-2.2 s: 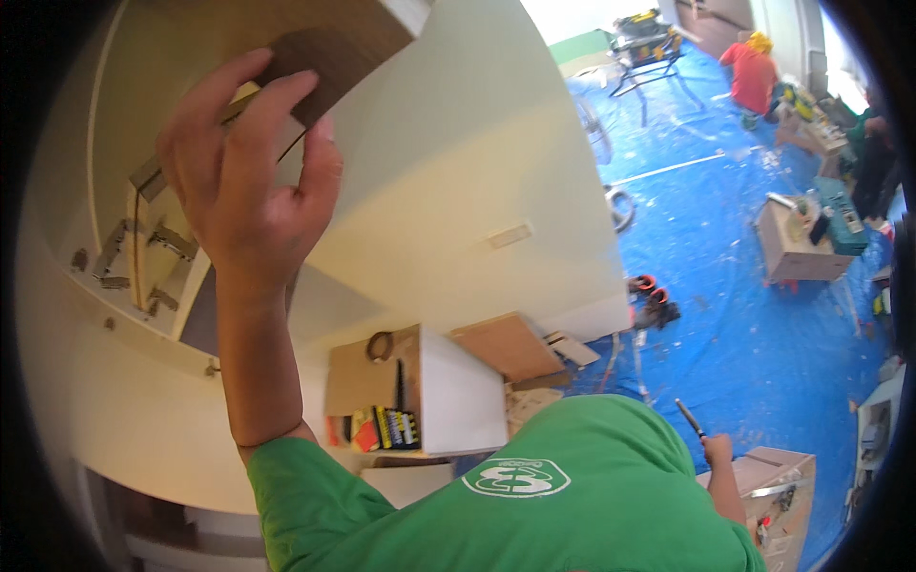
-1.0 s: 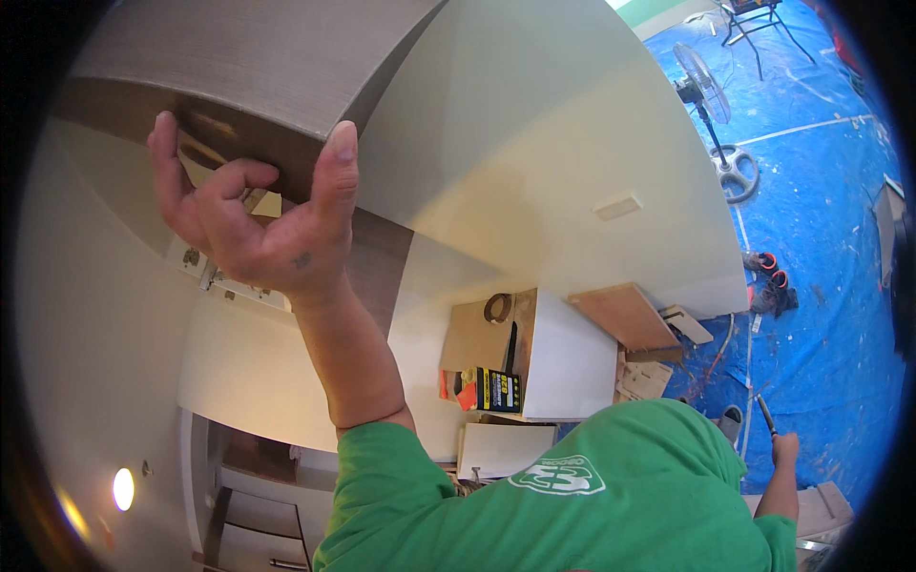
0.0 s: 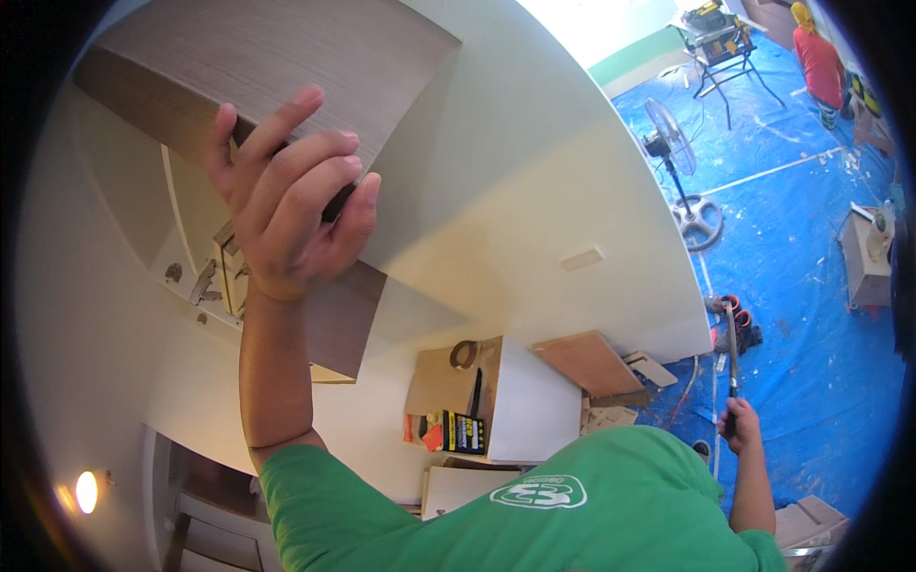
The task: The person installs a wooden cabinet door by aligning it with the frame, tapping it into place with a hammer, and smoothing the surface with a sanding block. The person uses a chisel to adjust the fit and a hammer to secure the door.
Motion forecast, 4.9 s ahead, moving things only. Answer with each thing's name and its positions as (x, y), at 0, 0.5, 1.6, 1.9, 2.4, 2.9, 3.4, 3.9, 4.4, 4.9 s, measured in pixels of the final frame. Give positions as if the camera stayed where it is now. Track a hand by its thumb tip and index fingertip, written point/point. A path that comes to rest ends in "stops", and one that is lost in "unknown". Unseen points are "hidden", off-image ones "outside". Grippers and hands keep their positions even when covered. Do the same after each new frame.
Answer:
metal file with black handle: (733, 365) (779, 149) (675, 32) (654, 30) (607, 30) (676, 297) (742, 427) (739, 414) (738, 419) (739, 423)
left hand: (357, 166)/(355, 163) (351, 179)/(324, 134) (345, 182)/(313, 139) (350, 181)/(316, 136) (353, 178)/(317, 130) (357, 180)/(330, 135) (355, 168)/(352, 157) (355, 164)/(343, 156) (357, 170)/(340, 153) (362, 166)/(347, 164)
right hand: (731, 401)/(730, 405) (715, 95)/(700, 155) (503, 34)/(518, 100) (500, 37)/(517, 92) (472, 47)/(496, 98) (671, 346)/(675, 356) (734, 478)/(736, 478) (733, 464)/(736, 466) (733, 469)/(735, 472) (734, 473)/(737, 475)

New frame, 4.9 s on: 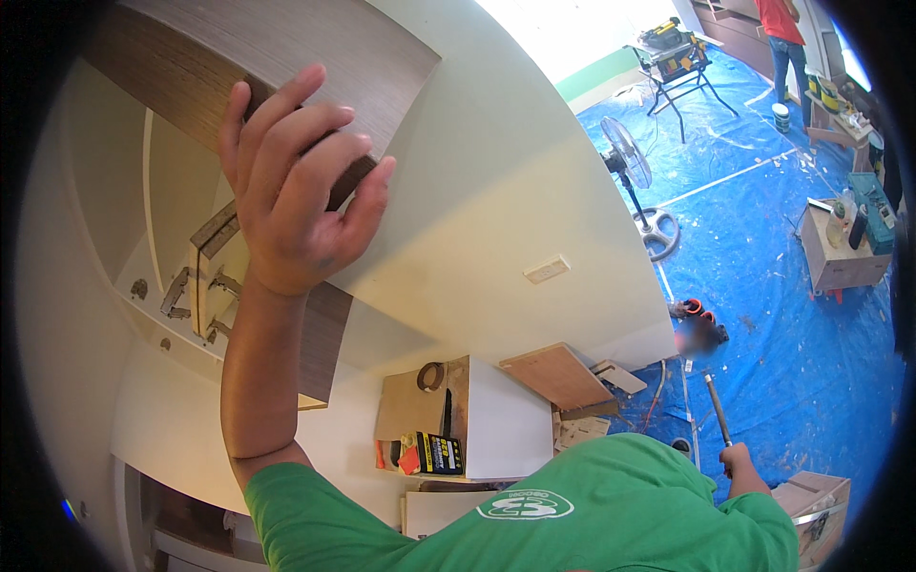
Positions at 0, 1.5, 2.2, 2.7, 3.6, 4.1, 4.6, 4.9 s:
metal file with black handle: (719, 413) (737, 410) (723, 380) (532, 149) (426, 127) (241, 246) (355, 93) (302, 179)
left hand: (373, 157)/(366, 148) (456, 313)/(429, 318) (412, 145)/(326, 125) (281, 212)/(223, 165) (260, 223)/(206, 179) (260, 221)/(201, 181) (253, 229)/(198, 185) (251, 235)/(194, 195)
right hand: (721, 460)/(725, 462) (738, 455)/(743, 456) (722, 416)/(727, 420) (575, 251)/(551, 248) (465, 205)/(453, 247) (347, 249)/(387, 226) (389, 176)/(417, 183) (375, 221)/(396, 213)

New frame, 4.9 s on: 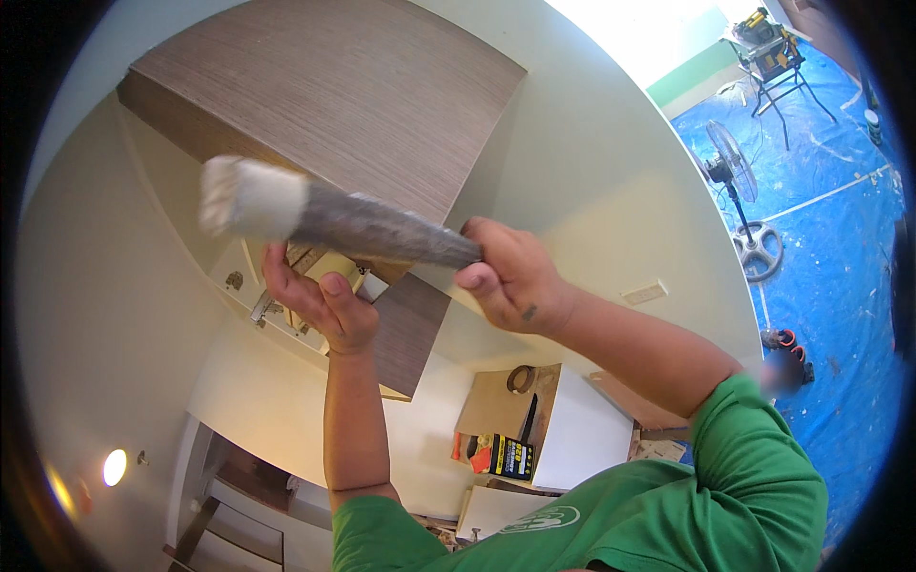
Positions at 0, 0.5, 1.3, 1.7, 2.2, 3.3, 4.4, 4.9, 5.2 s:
metal file with black handle: (375, 229) (484, 167) (629, 263) (790, 438) (804, 507) (797, 480) (786, 486) (779, 465) (783, 477)
left hand: (327, 282)/(271, 238) (329, 280)/(272, 235) (431, 213)/(423, 196) (435, 191)/(425, 187) (416, 222)/(419, 216) (407, 221)/(406, 208) (647, 473)/(664, 450) (514, 400)/(489, 361) (434, 287)/(416, 190)
right hand: (447, 277)/(474, 260) (462, 260)/(459, 261) (626, 316)/(621, 336) (779, 465)/(776, 481) (790, 526)/(779, 544) (784, 505)/(786, 517) (769, 529)/(774, 526) (762, 501)/(772, 505) (760, 507)/(771, 507)

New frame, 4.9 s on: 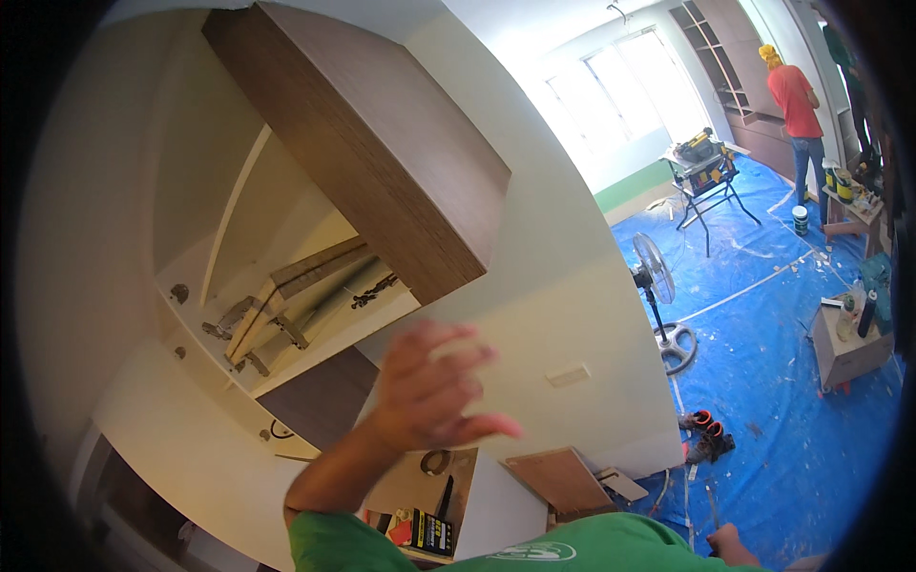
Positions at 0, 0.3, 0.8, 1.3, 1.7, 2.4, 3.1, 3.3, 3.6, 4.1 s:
metal file with black handle: (714, 508) (721, 516) (732, 512) (727, 515) (731, 509) (727, 527) hidden hidden hidden hidden
left hand: (508, 413)/(486, 381) (458, 311)/(457, 236) (294, 71)/(294, 32) (308, 85)/(313, 51) (513, 411)/(514, 395) (427, 291)/(381, 265) (437, 300)/(410, 286) (429, 299)/(405, 283) (440, 308)/(413, 284) (401, 305)/(388, 311)
right hand: (705, 540)/(717, 541) (705, 546)/(717, 543) (710, 539)/(722, 536) (713, 536)/(725, 532) (722, 546)/(733, 538) (712, 556)/(718, 559) (705, 571)/(706, 571) outside outside (691, 571)/(698, 571)

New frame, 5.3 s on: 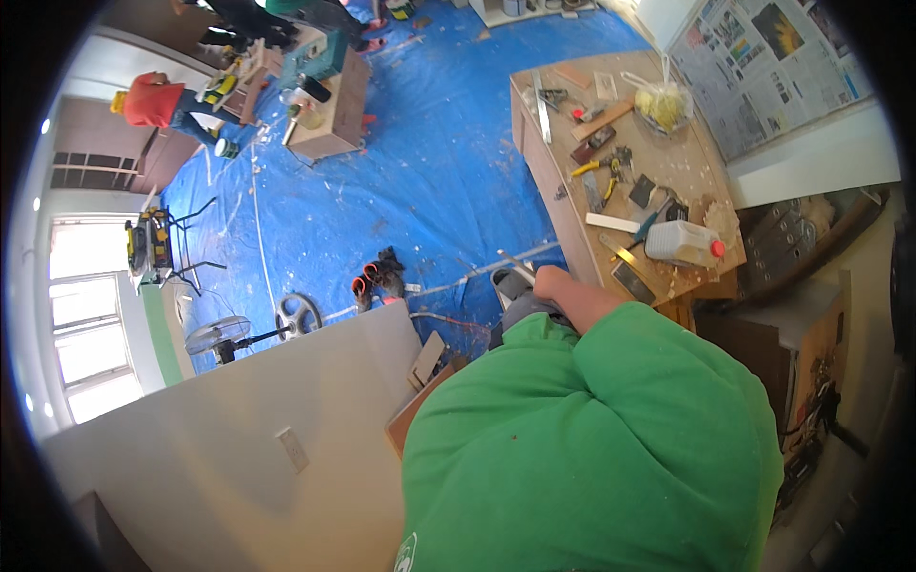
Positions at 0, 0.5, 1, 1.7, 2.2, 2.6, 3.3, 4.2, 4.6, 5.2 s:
metal file with black handle: (521, 266) (540, 222) (611, 218) (626, 212) (641, 225) hidden hidden hidden hidden hidden
claw hammer with green handle: (648, 222) (648, 222) (648, 222) (648, 222) (648, 222) (631, 227) hidden (308, 139) (96, 433) hidden
right hand: (542, 286)/(542, 286) (555, 248)/(560, 246) (600, 237)/(606, 240) (612, 219)/(617, 227) (622, 228)/(630, 237) (632, 240)/(637, 251) (619, 169)/(615, 173) (315, 150)/(328, 159) (142, 416)/(153, 414) (148, 552)/(176, 532)

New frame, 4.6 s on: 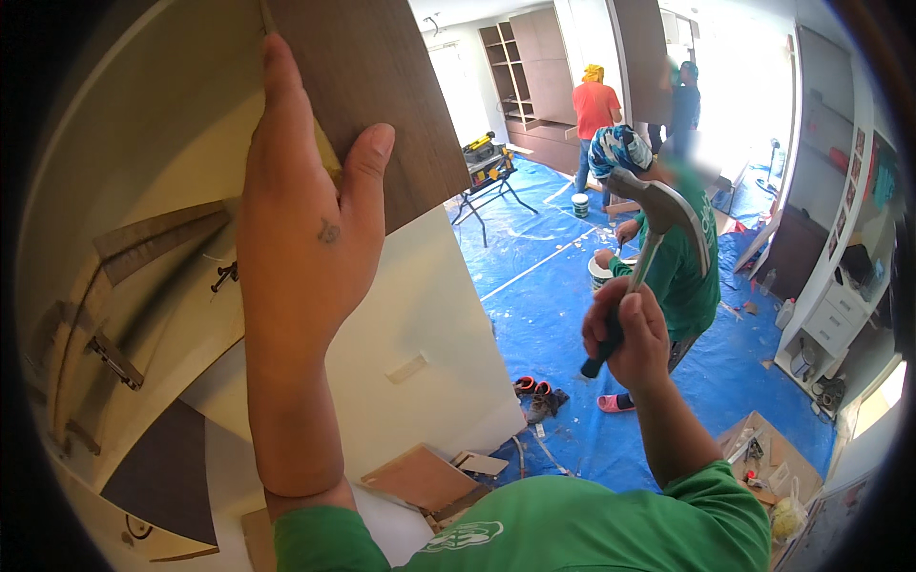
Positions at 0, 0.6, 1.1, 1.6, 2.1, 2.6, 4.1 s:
claw hammer with green handle: (643, 262) (549, 254) (529, 247) (569, 216) (588, 182) (582, 181) (605, 201)
left hand: (400, 131)/(279, 56) (389, 123)/(286, 46) (390, 127)/(280, 50) (418, 177)/(247, 70) (464, 183)/(277, 47) (458, 184)/(257, 55) (429, 191)/(441, 171)
right hand: (630, 296)/(600, 290) (551, 285)/(527, 311) (541, 273)/(516, 307) (553, 246)/(515, 248) (569, 213)/(521, 201) (548, 226)/(507, 217) (567, 235)/(533, 238)

